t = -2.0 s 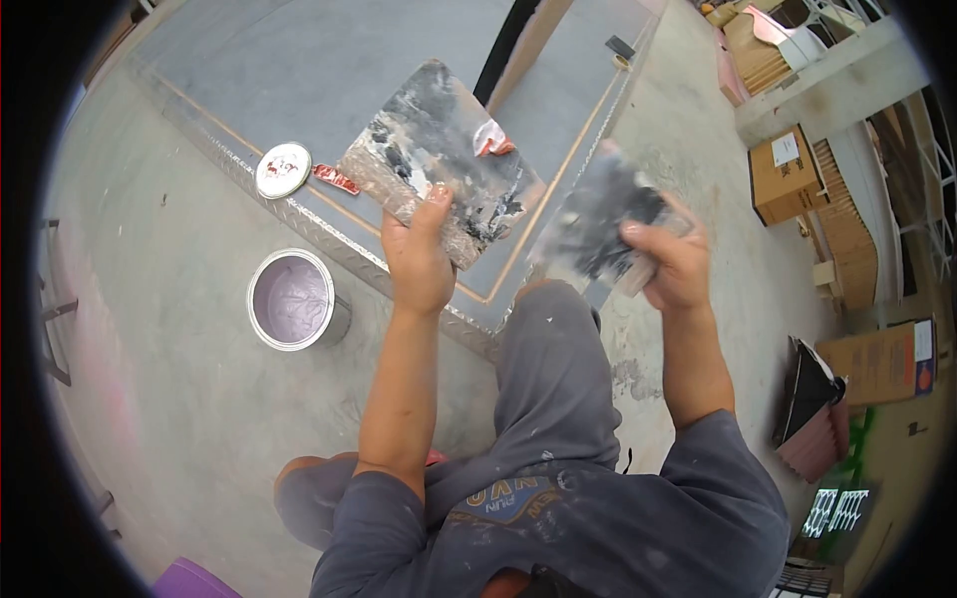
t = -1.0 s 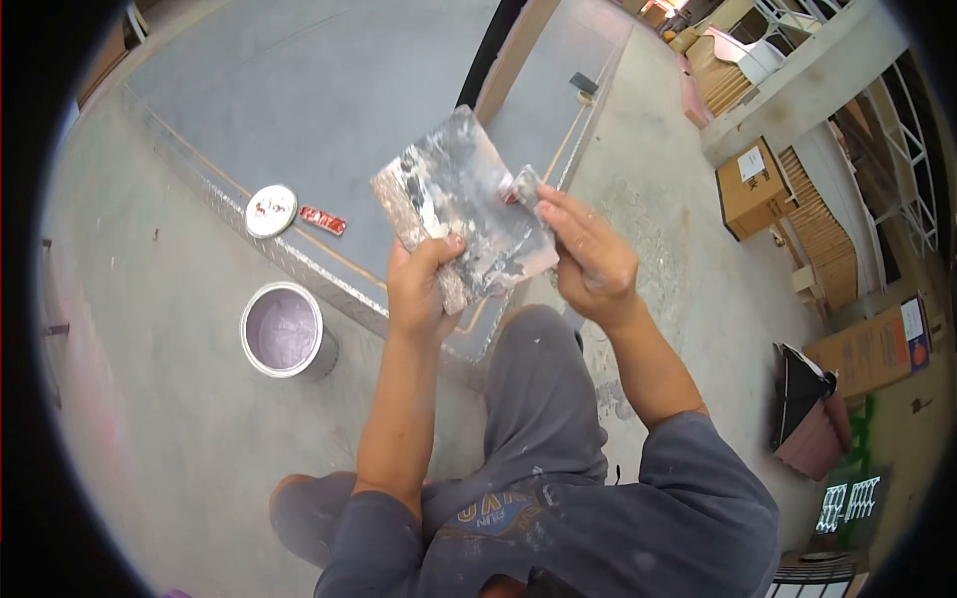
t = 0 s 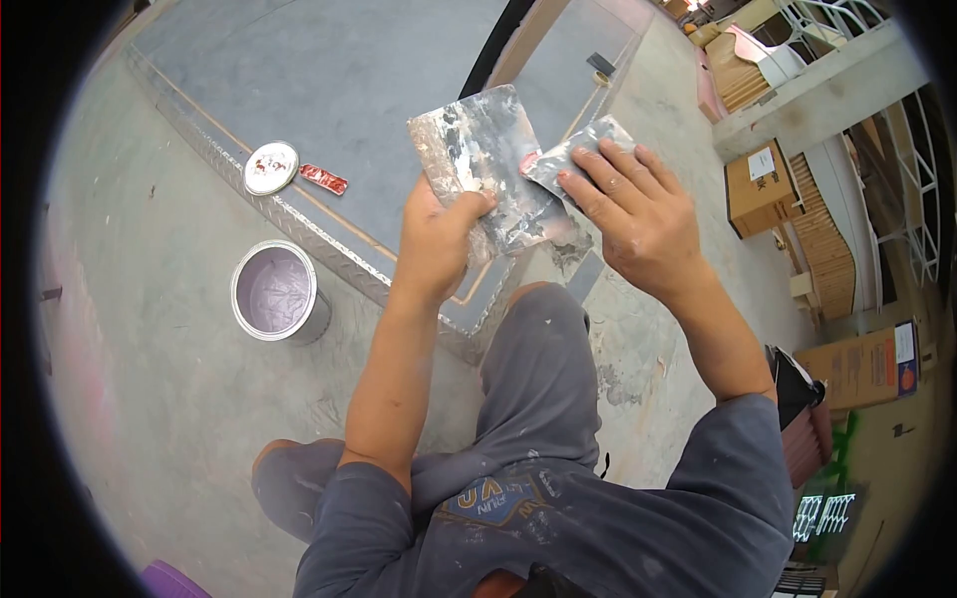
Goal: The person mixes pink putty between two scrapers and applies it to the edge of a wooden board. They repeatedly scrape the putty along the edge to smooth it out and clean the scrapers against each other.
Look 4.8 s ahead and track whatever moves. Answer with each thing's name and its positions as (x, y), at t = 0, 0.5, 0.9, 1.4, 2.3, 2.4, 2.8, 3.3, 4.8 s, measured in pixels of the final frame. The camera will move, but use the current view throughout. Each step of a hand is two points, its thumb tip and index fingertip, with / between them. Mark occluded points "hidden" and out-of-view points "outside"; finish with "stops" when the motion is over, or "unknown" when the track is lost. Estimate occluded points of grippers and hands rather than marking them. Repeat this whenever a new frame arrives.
large metal scraper: (486, 173) (477, 171) (481, 166) (461, 152) (493, 168) (498, 167) (492, 165) (493, 167) (463, 143)
small metal scraper: (582, 161) (589, 153) (557, 164) (614, 223) (610, 191) (573, 174) (594, 153) (599, 146) (607, 186)
left hand: (487, 195)/(485, 162) (478, 186)/(479, 153) (473, 193)/(474, 152) (473, 182)/(458, 142) (484, 186)/(482, 151) (488, 188)/(485, 150) (485, 185)/(489, 147) (492, 187)/(493, 151) (455, 177)/(454, 133)
right hand: (608, 195)/(584, 165) (602, 193)/(579, 166) (580, 202)/(562, 173) (628, 226)/(623, 190) (619, 208)/(619, 175) (599, 203)/(587, 179) (620, 192)/(595, 166) (612, 192)/(586, 169) (617, 201)/(614, 169)

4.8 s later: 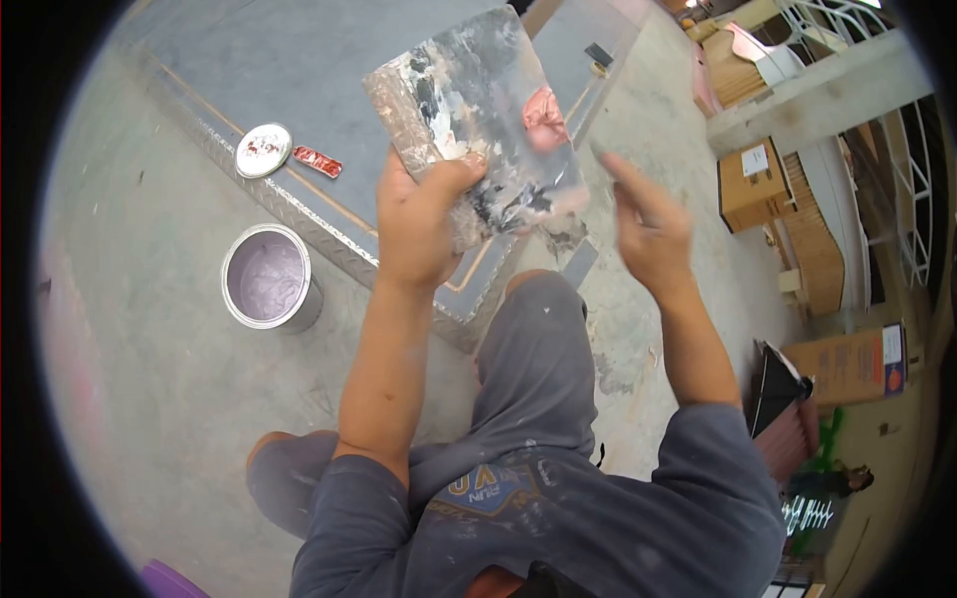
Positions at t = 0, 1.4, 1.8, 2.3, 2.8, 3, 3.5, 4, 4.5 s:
large metal scraper: (476, 126) (463, 121) outside hidden hidden hidden hidden hidden hidden
small metal scraper: (616, 176) (550, 141) outside hidden hidden hidden hidden hidden hidden
left hand: (467, 160)/(466, 115) (446, 141)/(453, 112) outside unknown
right hand: (625, 191)/(623, 159) (576, 171)/(554, 145) outside unknown

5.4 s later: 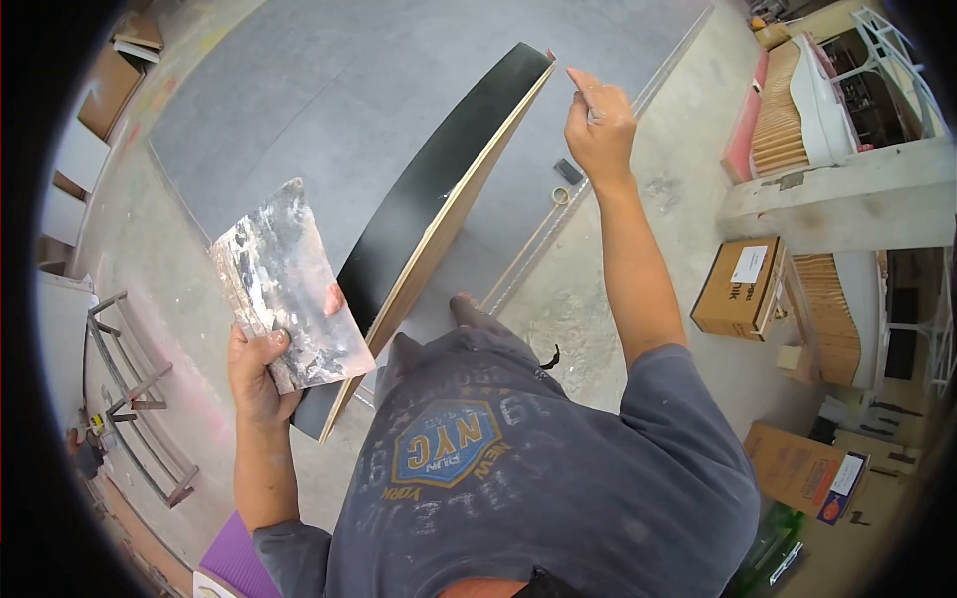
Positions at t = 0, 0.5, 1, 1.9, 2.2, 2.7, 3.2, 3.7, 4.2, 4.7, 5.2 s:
small metal scraper: (568, 75) (568, 90) (572, 62) (569, 82) (560, 88) (572, 68) (551, 89) (562, 101) (567, 95) (558, 60) (552, 82)
right hand: (584, 96)/(570, 72) (585, 118)/(566, 92) (598, 72)/(571, 56) (598, 94)/(565, 78) (578, 114)/(556, 95) (598, 76)/(572, 62) (586, 93)/(552, 82) (581, 113)/(558, 98) (593, 116)/(570, 94) (586, 68)/(560, 51) (565, 111)/(546, 85)

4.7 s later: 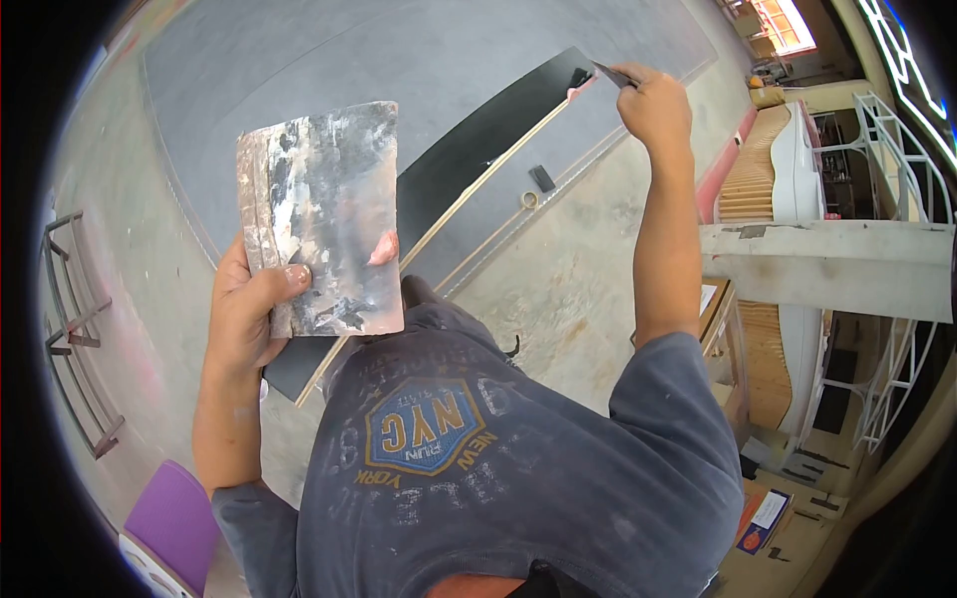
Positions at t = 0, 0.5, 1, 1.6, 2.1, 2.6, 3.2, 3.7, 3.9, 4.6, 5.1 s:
small metal scraper: (612, 75) (599, 92) (614, 85) (595, 94) (582, 111) (567, 134) (596, 114) (587, 101) (576, 112) (554, 132) (561, 154)
right hand: (636, 90)/(615, 68) (600, 121)/(594, 93) (637, 103)/(619, 79) (617, 113)/(595, 91) (611, 130)/(578, 101) (600, 153)/(572, 127) (619, 149)/(597, 121) (626, 116)/(587, 89) (616, 130)/(572, 105) (583, 162)/(559, 141) (568, 190)/(549, 172)

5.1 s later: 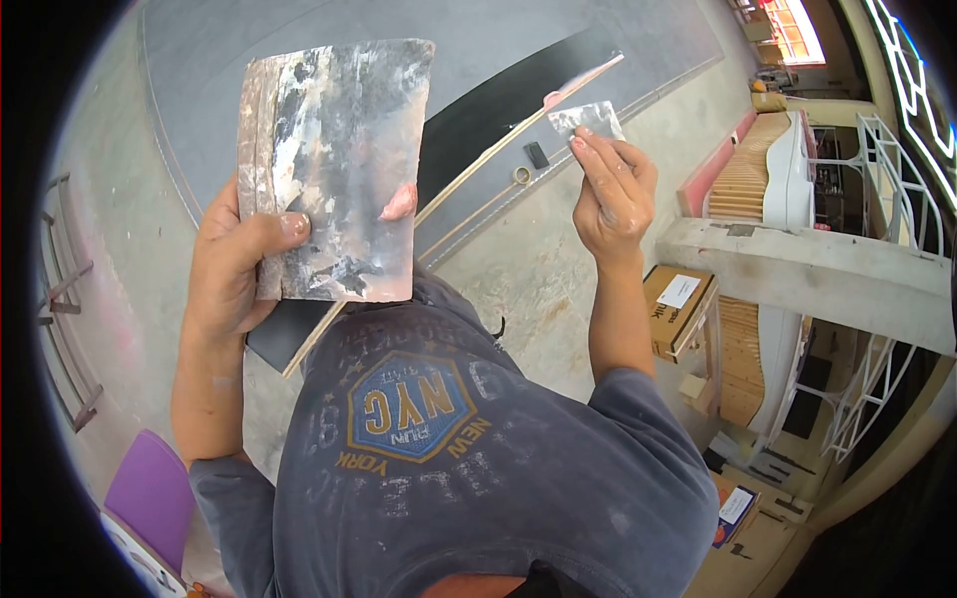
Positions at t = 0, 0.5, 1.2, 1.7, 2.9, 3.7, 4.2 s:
small metal scraper: (588, 126) (590, 117) (559, 122) (541, 131) (544, 132) (538, 166) (512, 165)
right hand: (590, 163)/(576, 142) (612, 162)/(596, 126) (596, 149)/(559, 116) (581, 177)/(553, 141) (585, 155)/(539, 124) (563, 199)/(536, 181) (559, 193)/(521, 162)

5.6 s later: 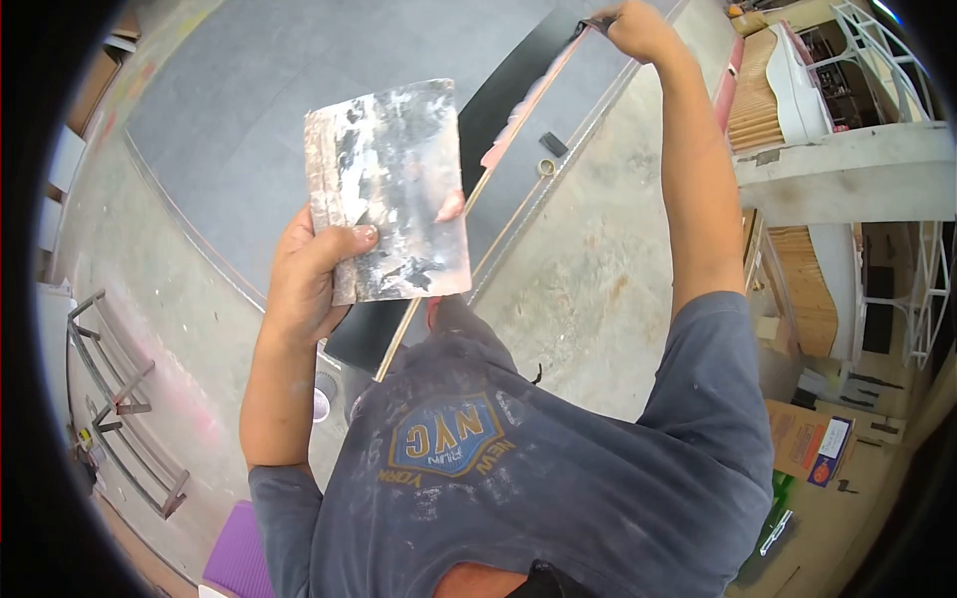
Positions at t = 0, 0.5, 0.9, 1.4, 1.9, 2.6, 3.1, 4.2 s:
large metal scraper: (389, 193) (389, 194) (380, 198) (397, 191) (405, 115) (294, 96) (293, 280) (322, 331)
small metal scraper: (597, 22) (574, 55) (533, 114) (511, 188) (508, 157) (539, 203) (504, 192) (492, 185)
left hand: (363, 229)/(375, 183) (364, 228)/(390, 181) (348, 225)/(379, 180) (356, 207)/(397, 173) (373, 147)/(399, 100) (275, 168)/(290, 103) (262, 315)/(310, 250) (275, 350)/(307, 306)
right hand: (613, 26)/(597, 21) (590, 55)/(576, 52) (567, 127)/(531, 111) (560, 207)/(513, 179) (523, 235)/(509, 197) (577, 260)/(542, 234) (511, 236)/(494, 216) (545, 207)/(500, 180)

